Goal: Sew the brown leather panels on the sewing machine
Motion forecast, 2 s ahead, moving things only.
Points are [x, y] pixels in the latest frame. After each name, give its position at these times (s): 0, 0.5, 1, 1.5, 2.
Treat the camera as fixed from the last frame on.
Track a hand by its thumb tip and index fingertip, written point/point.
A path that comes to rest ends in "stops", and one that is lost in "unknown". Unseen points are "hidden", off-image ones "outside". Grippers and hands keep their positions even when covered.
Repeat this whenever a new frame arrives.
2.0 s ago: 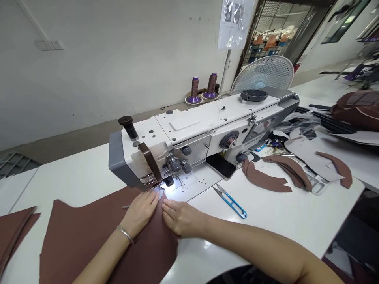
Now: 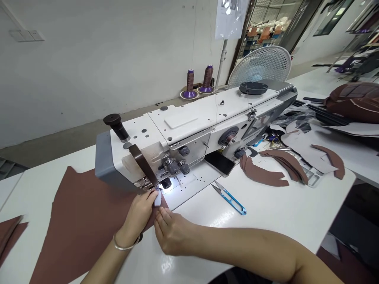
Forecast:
large brown leather panel: [86, 222] [85, 212] [77, 214] [78, 213] [71, 215]
left hand: [151, 198]/[158, 194] [151, 198]/[155, 198] [145, 198]/[150, 197] [143, 193]/[146, 193] [143, 190]/[148, 191]
right hand: [158, 230]/[155, 220] [156, 225]/[150, 215] [153, 222]/[147, 207] [151, 223]/[146, 204] [150, 224]/[147, 206]

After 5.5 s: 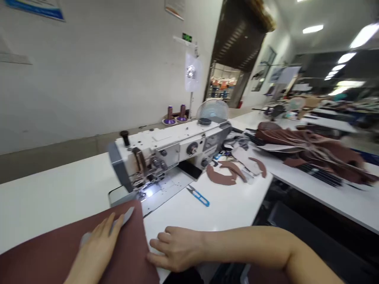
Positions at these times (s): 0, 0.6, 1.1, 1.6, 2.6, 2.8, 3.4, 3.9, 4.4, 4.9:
large brown leather panel: [74, 252] [54, 280] [81, 254] [82, 251] [89, 247] [88, 245] [91, 238] [91, 228] [85, 221] [83, 220]
curved grey-backed leather strip: [110, 226] [122, 222] [130, 210] [131, 207] [137, 205] [138, 203] [140, 201] [141, 197] [143, 196] [143, 199]
left hand: [108, 238]/[124, 218] [129, 220]/[136, 208] [138, 209]/[144, 203] [137, 210]/[144, 204] [139, 208]/[145, 206] [139, 208]/[145, 205] [137, 205]/[142, 202] [137, 202]/[140, 201] [143, 201]/[144, 203] [138, 199]/[140, 197]
right hand: [159, 264]/[152, 256] [136, 241]/[132, 237] [142, 228]/[139, 226] [142, 225]/[140, 225] [146, 216]/[148, 219] [146, 217]/[147, 219] [147, 212]/[149, 215] [146, 213]/[148, 215] [145, 211]/[143, 208] [147, 218]/[145, 214]

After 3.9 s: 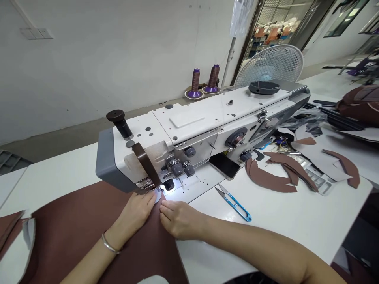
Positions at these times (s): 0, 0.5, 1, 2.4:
large brown leather panel: [98, 233] [90, 226] [86, 225] [88, 195]
left hand: [151, 201]/[156, 197] [158, 200]/[161, 201] [152, 197]/[156, 193] [148, 187]/[150, 189]
right hand: [162, 218]/[165, 218] [161, 216]/[158, 209] [163, 226]/[160, 218] [156, 229]/[148, 212]

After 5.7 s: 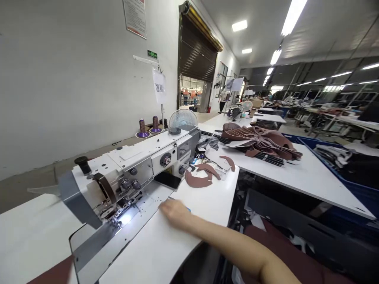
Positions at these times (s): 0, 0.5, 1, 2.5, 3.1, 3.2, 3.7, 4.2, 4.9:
curved grey-backed leather strip: [198, 181] [194, 179] [110, 268] [90, 253] [102, 251] [103, 250] [110, 235] [113, 229] [116, 225]
right hand: [166, 212]/[163, 211] [198, 180]/[199, 181] outside [123, 256]/[119, 253] [127, 254]/[127, 254] [127, 254]/[126, 253] [126, 249]/[122, 246] [125, 247]/[120, 243] [124, 245]/[119, 240]

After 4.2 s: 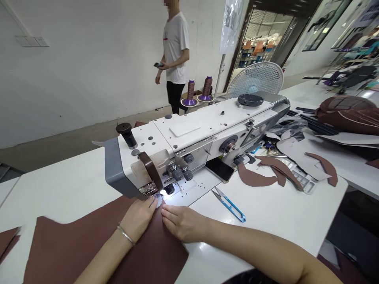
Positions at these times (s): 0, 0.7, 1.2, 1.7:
large brown leather panel: [101, 246] [96, 239] [95, 223] [95, 220]
left hand: [148, 206]/[157, 202] [154, 209]/[160, 208] [157, 208]/[161, 210] [152, 206]/[159, 202]

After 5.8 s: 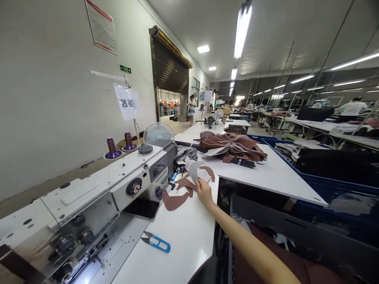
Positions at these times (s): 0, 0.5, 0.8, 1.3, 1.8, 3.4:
curved grey-backed leather strip: [194, 171] [133, 266] outside outside outside outside

